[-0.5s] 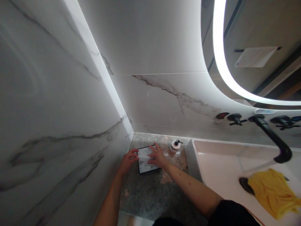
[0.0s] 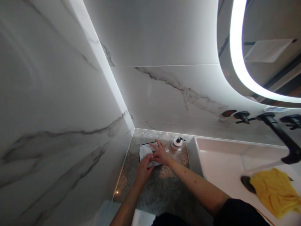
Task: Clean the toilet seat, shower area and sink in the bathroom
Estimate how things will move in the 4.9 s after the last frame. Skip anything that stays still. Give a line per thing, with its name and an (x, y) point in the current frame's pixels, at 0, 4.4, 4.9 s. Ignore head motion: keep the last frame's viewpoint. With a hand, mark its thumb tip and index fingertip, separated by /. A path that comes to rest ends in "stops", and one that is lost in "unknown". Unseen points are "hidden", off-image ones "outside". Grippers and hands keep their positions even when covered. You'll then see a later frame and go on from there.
yellow cleaning cloth: (275, 191) (284, 159) (236, 150)
right hand: (150, 160)/(152, 160) (292, 155)/(297, 155) (231, 148)/(234, 142)

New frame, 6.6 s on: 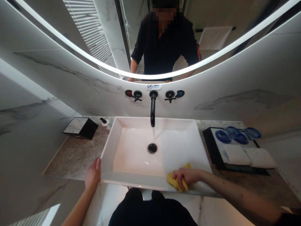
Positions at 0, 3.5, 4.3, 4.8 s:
yellow cleaning cloth: (178, 180) (190, 170) (185, 169) (141, 155)
left hand: (98, 159)/(99, 159) (166, 126)/(164, 132) (163, 127)/(160, 132) (157, 131)/(154, 135)
right hand: (189, 183)/(181, 192) (192, 171)/(190, 171) (187, 173)/(184, 168) (135, 166)/(134, 158)

